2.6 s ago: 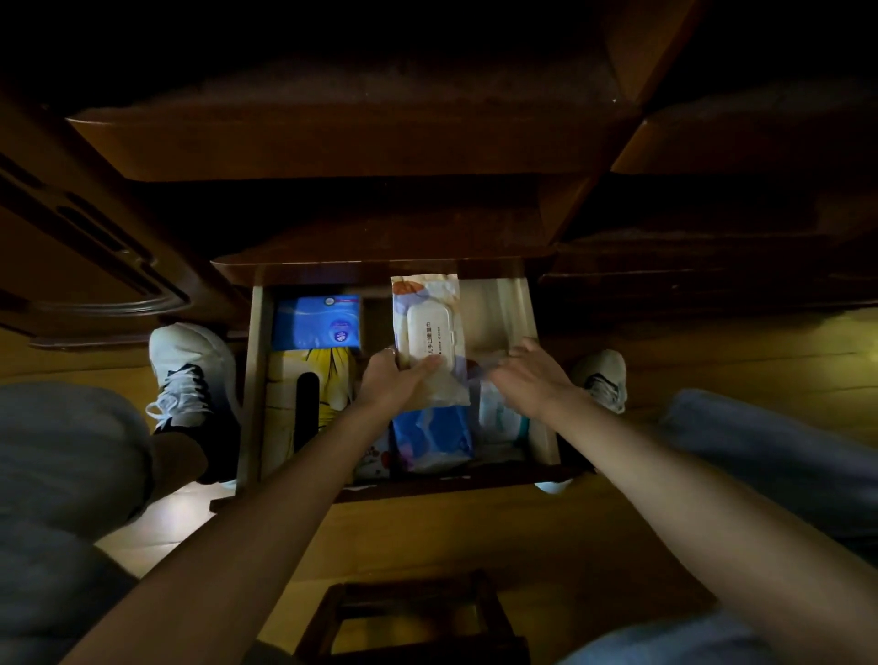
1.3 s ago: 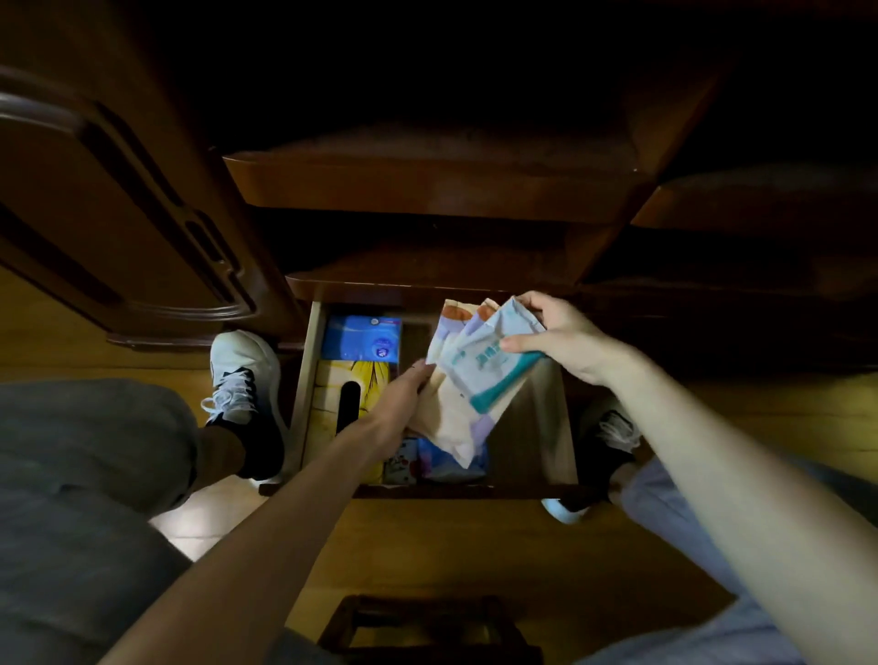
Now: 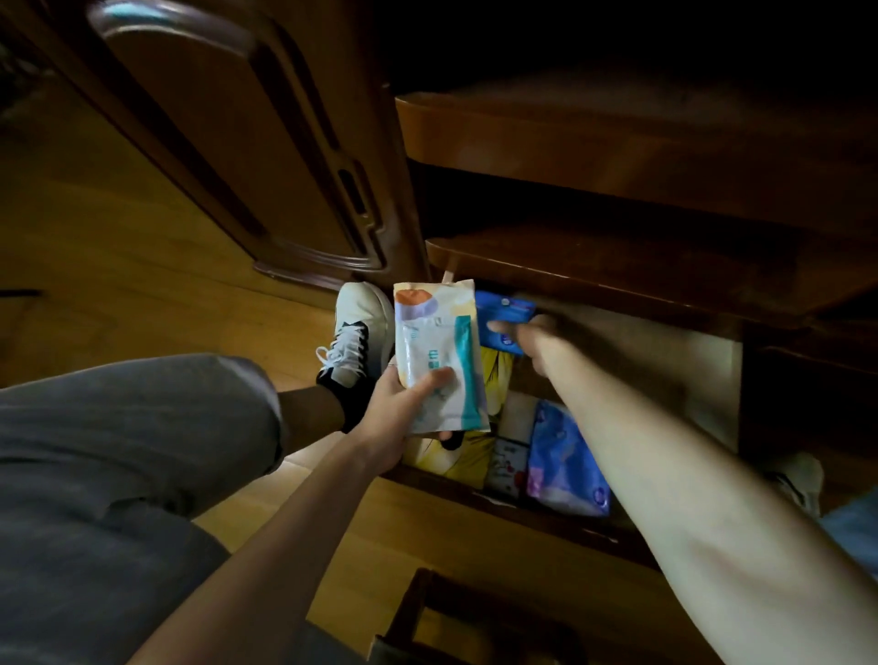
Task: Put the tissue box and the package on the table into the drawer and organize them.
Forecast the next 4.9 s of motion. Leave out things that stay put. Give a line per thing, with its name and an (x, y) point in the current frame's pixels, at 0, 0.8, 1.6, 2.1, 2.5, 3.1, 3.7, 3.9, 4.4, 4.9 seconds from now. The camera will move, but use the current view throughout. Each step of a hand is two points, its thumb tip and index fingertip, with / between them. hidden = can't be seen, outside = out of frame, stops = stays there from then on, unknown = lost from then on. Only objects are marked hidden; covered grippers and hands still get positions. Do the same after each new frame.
stack of white, teal and orange wipe packs: (439, 357) (545, 391) (542, 384) (552, 400) (648, 359) (609, 366) (613, 392) (621, 391) (627, 396) (627, 396)
blue soft tissue pack: (502, 321) (664, 416) (657, 491) stops
left hand: (453, 376)/(439, 361) (554, 419)/(524, 347) (553, 411)/(521, 379) (559, 412)/(539, 395) (511, 338)/(507, 335) (507, 357)/(511, 339) (534, 412)/(535, 391) (526, 412)/(542, 379) outside outside
right hand: (486, 323)/(521, 321) (670, 398)/(683, 359) (647, 445)/(639, 407) (578, 401)/(581, 387) (661, 372)/(682, 372) (587, 400)/(598, 330) (584, 413)/(597, 354) (603, 386)/(629, 336) outside outside

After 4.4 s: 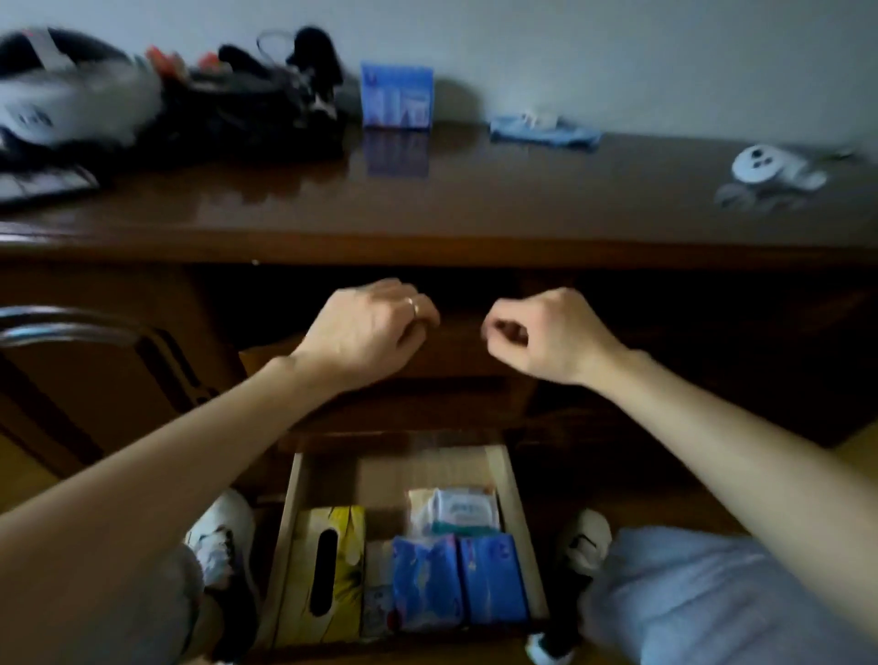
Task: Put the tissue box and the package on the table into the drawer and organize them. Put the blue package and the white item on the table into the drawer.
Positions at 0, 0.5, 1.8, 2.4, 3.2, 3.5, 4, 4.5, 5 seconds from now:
light blue wet wipes package: (545, 133) (545, 133) (510, 181) (506, 229) (326, 464) (306, 470) (307, 475) (325, 479) (351, 500)
small white pocket tissue pack with red print: (539, 119) (539, 119) (511, 172) (598, 224) (458, 517) (382, 535) (378, 608) stops
left hand: (414, 325)/(430, 318) (418, 155)/(421, 128) (480, 187)/(472, 147) (461, 291)/(470, 282) (280, 465)/(293, 459) (268, 475)/(278, 470) (272, 479)/(281, 474) (291, 480)/(300, 478) (281, 483)/(286, 475)
right hand: (491, 329)/(489, 332) (509, 173)/(511, 147) (499, 162)/(512, 161) (602, 228)/(611, 225) (449, 543)/(458, 519) (365, 543)/(384, 524) (374, 605)/(384, 579) (448, 506)/(453, 471) (443, 521)/(444, 500)

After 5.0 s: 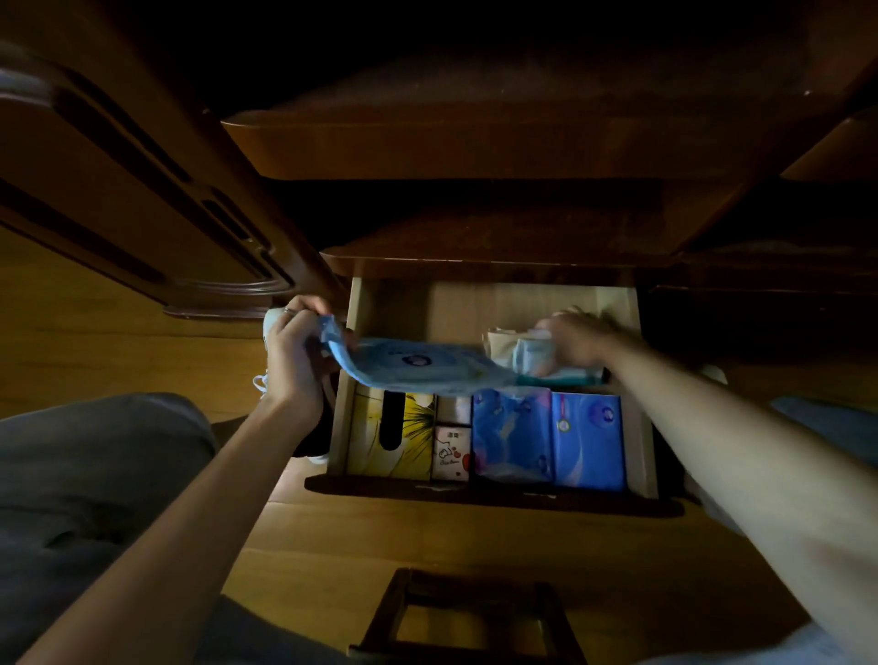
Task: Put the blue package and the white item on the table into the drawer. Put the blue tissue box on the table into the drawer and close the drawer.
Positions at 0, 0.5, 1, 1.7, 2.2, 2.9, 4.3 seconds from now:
stack of white, teal and orange wipe packs: (538, 354) (521, 358) (609, 282) (569, 352) (525, 336) (536, 356) hidden
light blue wet wipes package: (418, 365) (435, 511) hidden (652, 604) (498, 316) (521, 321) hidden
left hand: (325, 332)/(330, 321) (410, 281)/(435, 297) (636, 125)/(541, 186) (536, 284)/(500, 259) (436, 311)/(424, 302) (497, 332)/(492, 336) outside
right hand: (534, 373)/(537, 347) (543, 346)/(511, 345) (648, 202)/(649, 140) (541, 359)/(571, 283) (529, 351)/(526, 299) (529, 354)/(520, 331) outside

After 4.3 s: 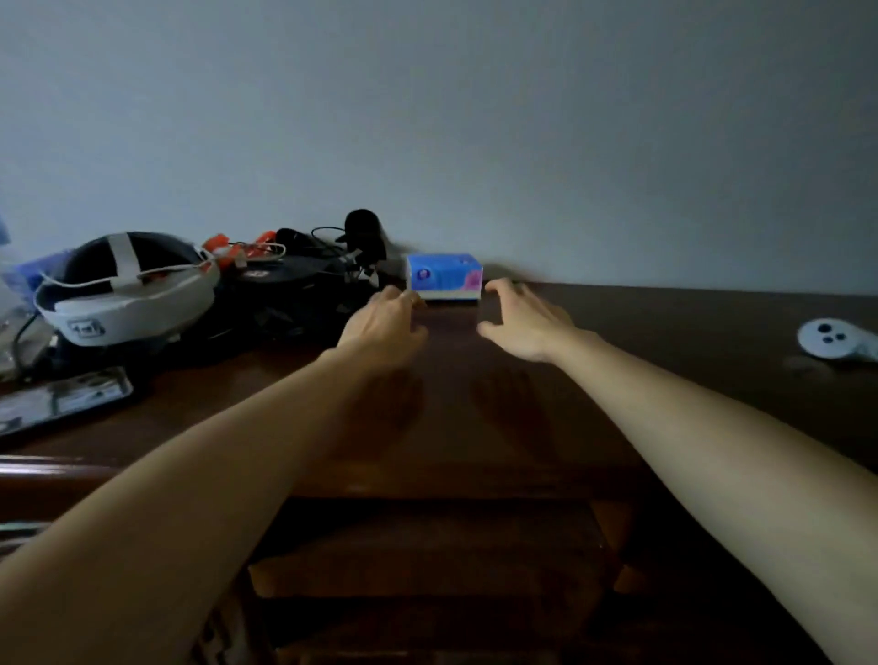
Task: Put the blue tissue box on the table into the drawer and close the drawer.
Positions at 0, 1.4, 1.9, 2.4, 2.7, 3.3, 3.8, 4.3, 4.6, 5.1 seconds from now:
blue tissue pack with pink flower: (444, 276) (483, 330) (520, 281) (500, 283) (501, 304) (511, 567) outside outside outside outside
small cream pocket tissue pack: hidden (417, 258) (426, 262) (428, 277) (446, 302) (419, 465) outside outside outside outside
left hand: (423, 328)/(422, 305) (423, 323)/(434, 329) (431, 287)/(423, 259) (422, 284)/(417, 273) (431, 316)/(433, 303) (416, 482)/(413, 432) outside outside outside outside
right hand: (478, 323)/(487, 283) (468, 337)/(472, 295) (490, 292)/(508, 269) (477, 293)/(497, 267) (474, 327)/(493, 292) outside/(509, 537) outside outside outside outside

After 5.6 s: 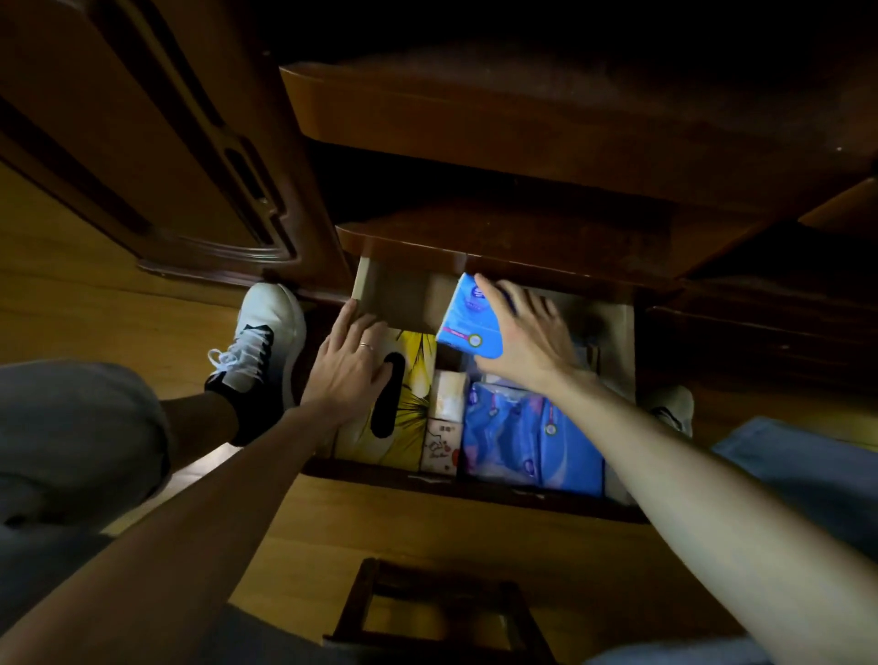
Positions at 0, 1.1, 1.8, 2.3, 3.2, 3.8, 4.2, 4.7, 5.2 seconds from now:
wooden drawer: (487, 387) (487, 387) (487, 387) (487, 387) (487, 387) (486, 385) (492, 328) (490, 323) (502, 287)
blue tissue pack with pink flower: (483, 319) (440, 310) (401, 296) (427, 292) (417, 309) (417, 309) hidden hidden hidden
left hand: (388, 362)/(377, 324) (376, 355)/(373, 334) (387, 352)/(379, 302) (407, 305)/(394, 268) (426, 431)/(424, 353) (388, 470)/(395, 449) (401, 406)/(404, 379) (401, 395)/(335, 383) (373, 257)/(392, 263)
right hand: (478, 361)/(486, 279) (440, 346)/(448, 281) (431, 319)/(434, 278) (443, 297)/(474, 283) (490, 400)/(491, 380) (569, 502)/(560, 475) (562, 433)/(565, 413) (562, 427)/(616, 426) (645, 305)/(610, 304)

